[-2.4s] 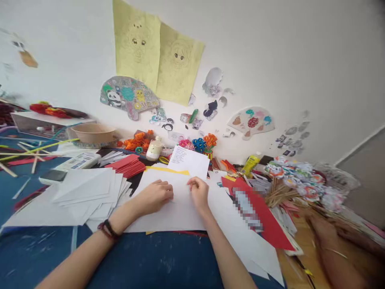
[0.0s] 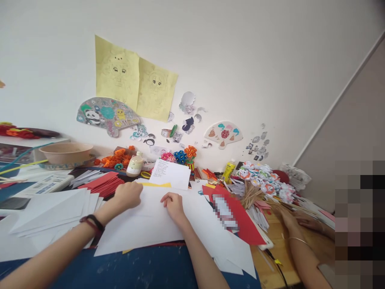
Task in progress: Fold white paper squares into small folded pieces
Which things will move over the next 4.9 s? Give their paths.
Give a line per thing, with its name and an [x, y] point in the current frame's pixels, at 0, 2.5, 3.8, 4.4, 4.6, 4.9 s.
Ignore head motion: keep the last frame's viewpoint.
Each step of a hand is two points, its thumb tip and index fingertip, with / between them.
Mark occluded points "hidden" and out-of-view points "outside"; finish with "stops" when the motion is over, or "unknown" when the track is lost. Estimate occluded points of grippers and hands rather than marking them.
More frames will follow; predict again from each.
white paper square: [153, 201] [164, 197] [170, 200] [171, 198] [164, 191] [159, 190]
left hand: [138, 201]/[139, 199] [145, 190]/[145, 192] [166, 194]/[167, 206] [161, 192]/[161, 200] [150, 186]/[151, 189] [153, 189]/[153, 192]

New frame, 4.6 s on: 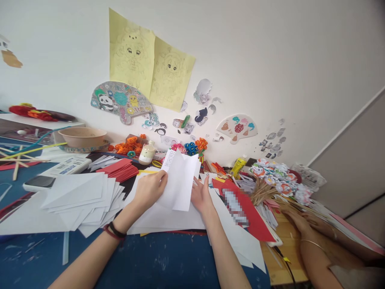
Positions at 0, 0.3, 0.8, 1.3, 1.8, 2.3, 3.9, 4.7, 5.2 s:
white paper square: [180, 182] [175, 180] [185, 177] [185, 174] [192, 179] [177, 170] [173, 194] [180, 193] [180, 191]
left hand: [167, 176]/[166, 179] [170, 179]/[169, 182] [171, 175]/[171, 179] [169, 177]/[170, 167] [183, 185]/[184, 177] [163, 180]/[173, 171] [166, 200]/[171, 199] [182, 207]/[178, 211] [180, 207]/[178, 208]
right hand: [206, 175]/[190, 175] [195, 180]/[185, 176] [200, 182]/[193, 179] [196, 180]/[189, 175] [191, 184]/[188, 175] [182, 185]/[181, 179] [175, 195]/[173, 184] [186, 185]/[182, 181] [183, 186]/[178, 184]

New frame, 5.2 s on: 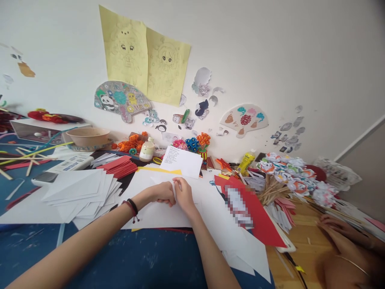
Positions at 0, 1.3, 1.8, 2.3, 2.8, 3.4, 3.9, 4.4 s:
white paper square: [174, 188] [158, 191] [164, 188] [160, 190] [159, 190] [161, 193] [166, 193] [167, 191]
left hand: [173, 204]/[171, 205] [142, 203]/[139, 200] [137, 186]/[138, 189] [148, 188]/[155, 190] stops
right hand: [178, 183]/[173, 180] [176, 188]/[169, 183] [190, 187]/[187, 183] [166, 191]/[169, 196] [153, 204]/[161, 208] [164, 205]/[174, 208] [182, 207]/[192, 208] [189, 204]/[196, 207]

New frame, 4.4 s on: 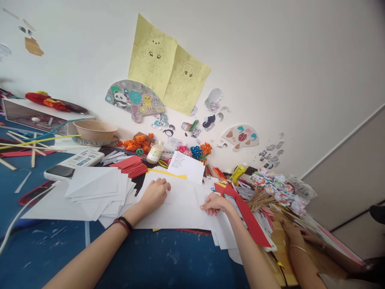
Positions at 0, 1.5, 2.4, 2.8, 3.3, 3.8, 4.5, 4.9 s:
white paper square: [182, 194] [183, 225] [179, 230] [178, 229] [176, 215] [176, 215] [172, 210] [172, 211]
left hand: [165, 189]/[169, 190] [183, 194]/[183, 190] [181, 190]/[181, 194] [180, 186]/[179, 190] [164, 182]/[158, 189] [161, 184]/[157, 190] [164, 185]/[156, 192] [163, 186]/[156, 193]
right hand: [201, 207]/[207, 210] [186, 198]/[191, 198] [183, 191]/[182, 196] [184, 188]/[183, 193] [184, 185]/[182, 181] [183, 185]/[182, 181] [183, 190]/[184, 194] [183, 190]/[184, 194]

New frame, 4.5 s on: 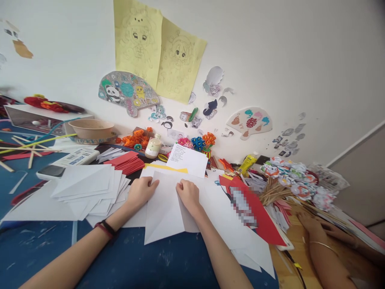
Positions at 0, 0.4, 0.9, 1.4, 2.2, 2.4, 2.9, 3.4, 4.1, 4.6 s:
left hand: [158, 181]/[149, 189] [157, 182]/[148, 190] [160, 186]/[152, 195] [158, 187]/[149, 196] [160, 189]/[147, 198] [159, 195]/[146, 201] [159, 199]/[145, 205] [158, 202]/[146, 211] [155, 209]/[146, 219] [157, 213]/[145, 220]
right hand: [181, 185]/[182, 190] [181, 185]/[182, 190] [182, 186]/[184, 192] [180, 188]/[184, 193] [182, 189]/[184, 194] [183, 192]/[183, 196] [186, 195]/[185, 200] [187, 198]/[187, 203] [187, 200]/[186, 205] [189, 211]/[191, 222]

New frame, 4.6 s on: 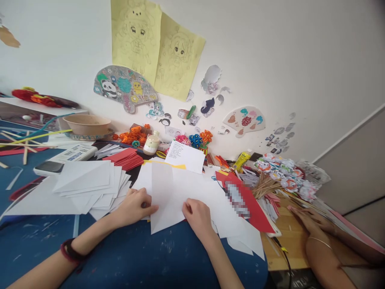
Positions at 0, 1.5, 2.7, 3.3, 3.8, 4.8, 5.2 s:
white paper square: [168, 197] [169, 199] [186, 168] [183, 179] [185, 180] [179, 181] [179, 181]
left hand: [158, 206]/[146, 213] [155, 213]/[143, 215] [180, 175]/[180, 173] [166, 182]/[187, 167] [184, 195]/[185, 165] [179, 176]/[178, 176] [179, 176]/[178, 178]
right hand: [188, 204]/[190, 214] [187, 212]/[191, 220] unknown

